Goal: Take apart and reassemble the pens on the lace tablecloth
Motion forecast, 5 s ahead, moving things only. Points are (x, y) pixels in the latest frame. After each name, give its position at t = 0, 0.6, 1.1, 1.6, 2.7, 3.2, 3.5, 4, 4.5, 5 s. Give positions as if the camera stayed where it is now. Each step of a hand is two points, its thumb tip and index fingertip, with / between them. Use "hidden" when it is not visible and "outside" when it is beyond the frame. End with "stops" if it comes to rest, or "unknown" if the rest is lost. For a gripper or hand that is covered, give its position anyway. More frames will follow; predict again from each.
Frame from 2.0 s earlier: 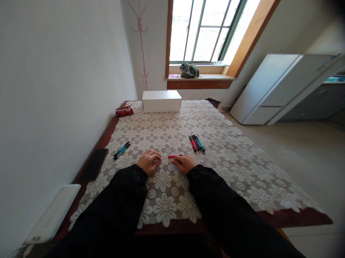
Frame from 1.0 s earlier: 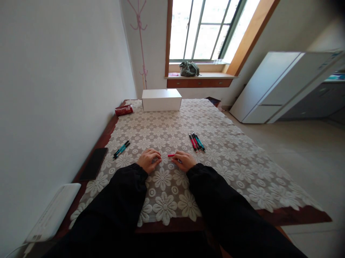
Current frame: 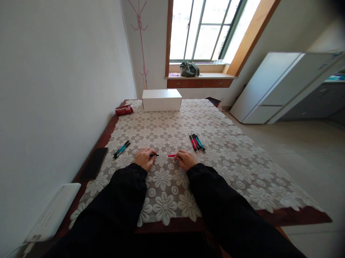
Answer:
black pen grip section: (155, 155) (155, 156) (158, 158) (160, 160) (160, 161) (160, 162) (160, 161) (160, 161) (158, 159) (157, 157)
left hand: (155, 157)/(156, 156) (156, 158)/(158, 157) (159, 160)/(161, 158) (162, 163)/(163, 161) (162, 164)/(163, 162) (162, 164)/(163, 163) (162, 164)/(163, 163) (161, 163)/(164, 161) (160, 161)/(162, 160) (159, 160)/(161, 158)
right hand: (175, 157)/(176, 160) (175, 157)/(175, 160) (173, 159)/(172, 160) (170, 163)/(169, 162) (171, 162)/(167, 161) (171, 163)/(167, 161) (171, 164)/(167, 161) (171, 162)/(168, 160) (175, 156)/(172, 156) (176, 156)/(176, 156)

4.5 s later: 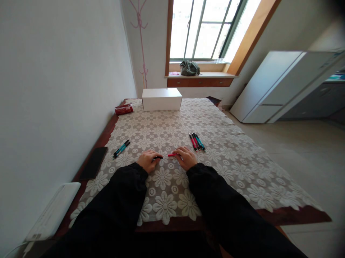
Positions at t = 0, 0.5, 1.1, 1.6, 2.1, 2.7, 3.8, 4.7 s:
right hand: (175, 155)/(172, 155) (176, 155)/(176, 155) (173, 158)/(173, 158) (171, 160)/(171, 160) (170, 161)/(168, 159) (171, 161)/(169, 161) (172, 159)/(170, 159) (173, 158)/(171, 158)

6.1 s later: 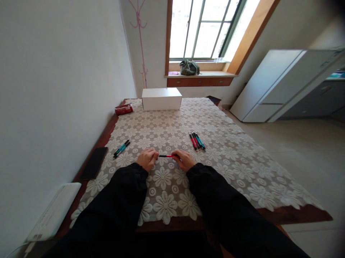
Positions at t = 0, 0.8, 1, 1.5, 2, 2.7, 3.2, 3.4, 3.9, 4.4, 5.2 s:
red pen barrel: (169, 156) (169, 157) (170, 156) (170, 152) (190, 143) (195, 142) stops
black pen grip section: (163, 156) (163, 156) (163, 156) (162, 152) (186, 137) (192, 137) (191, 136) (191, 136) hidden hidden hidden
teal pen barrel: (123, 149) (123, 149) (123, 149) (123, 149) (123, 149) (123, 149) (127, 146) (129, 148) (149, 152) (166, 156) (166, 158)
black pen grip section: (116, 156) (116, 156) (116, 156) (116, 156) hidden hidden hidden hidden (152, 160) (156, 156) (158, 158)
left hand: (158, 154)/(157, 160) (158, 155)/(158, 160) (159, 156)/(158, 159) (155, 153)/(154, 154) (136, 148)/(132, 146) (128, 150)/(124, 148) (129, 149)/(128, 149) (131, 150)/(130, 148) (150, 147)/(148, 143) (161, 158)/(159, 156) (159, 158)/(158, 163)
right hand: (173, 157)/(171, 157) (173, 157)/(171, 157) (173, 158)/(171, 158) (179, 154)/(178, 153) (192, 149)/(195, 151) (197, 149)/(200, 153) (189, 148)/(192, 153) (186, 149)/(190, 155) (175, 156)/(177, 158) (173, 159)/(171, 158) (173, 159)/(175, 162)

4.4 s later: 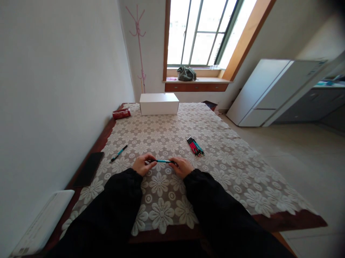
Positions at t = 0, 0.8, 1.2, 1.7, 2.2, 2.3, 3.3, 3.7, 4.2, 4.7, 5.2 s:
teal pen barrel: (162, 161) (163, 163) (164, 163) (163, 163) (163, 162) (163, 162) (163, 162) (166, 161) (170, 159) stops
thin white pen refill: hidden hidden hidden hidden hidden hidden hidden (158, 161) (159, 160) (160, 160) (165, 164)
left hand: (157, 163)/(155, 161) (156, 163)/(155, 168) (157, 166)/(157, 163) (158, 164)/(156, 166) (158, 165)/(157, 164) (159, 167)/(157, 164) (158, 165)/(157, 166) (155, 163)/(157, 162) (151, 162)/(154, 160) (153, 162)/(156, 160) (159, 168)/(161, 166)
right hand: (169, 164)/(168, 163) (170, 164)/(172, 167) (170, 163)/(171, 166) (170, 163)/(170, 165) (170, 163)/(169, 165) (170, 163)/(169, 164) (170, 163)/(169, 164) (173, 162)/(169, 161) (177, 160)/(173, 158) (175, 161)/(172, 157) (169, 166)/(168, 166)

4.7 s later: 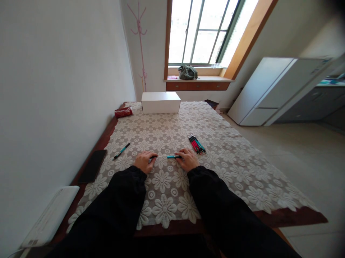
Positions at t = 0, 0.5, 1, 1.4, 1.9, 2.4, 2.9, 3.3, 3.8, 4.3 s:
black pen grip section: (153, 158) (158, 163) (156, 160) (154, 159) (154, 159) hidden hidden hidden hidden (151, 158)
left hand: (155, 159)/(158, 157) (161, 165)/(164, 163) (158, 163)/(160, 161) (156, 161)/(158, 159) (157, 163)/(158, 159) (159, 162)/(159, 161) (159, 163)/(159, 163) (159, 164)/(159, 163) (160, 163)/(160, 163) (156, 159)/(155, 159)
right hand: (177, 158)/(174, 154) (171, 163)/(170, 163) (174, 160)/(173, 162) (174, 159)/(174, 161) (174, 160)/(174, 161) (172, 161)/(172, 163) (172, 162)/(172, 164) (171, 163)/(171, 164) (171, 163)/(170, 164) (175, 159)/(174, 160)

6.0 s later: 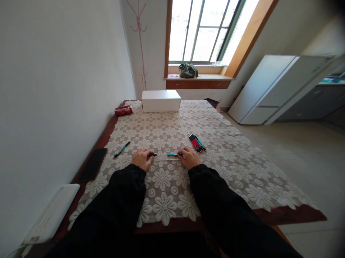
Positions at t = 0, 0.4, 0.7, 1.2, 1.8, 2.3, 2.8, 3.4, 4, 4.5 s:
left hand: (153, 157)/(154, 155) (153, 157)/(154, 155) (153, 157)/(154, 154) (158, 163)/(158, 161) (158, 163)/(158, 162) (158, 163)/(158, 162) (153, 157)/(156, 156) stops
right hand: (179, 156)/(177, 154) (179, 156)/(178, 155) (180, 156)/(177, 153) (175, 160)/(173, 160) (175, 161)/(175, 161) (175, 161)/(175, 162) (177, 157)/(175, 157) (179, 156)/(178, 154) stops

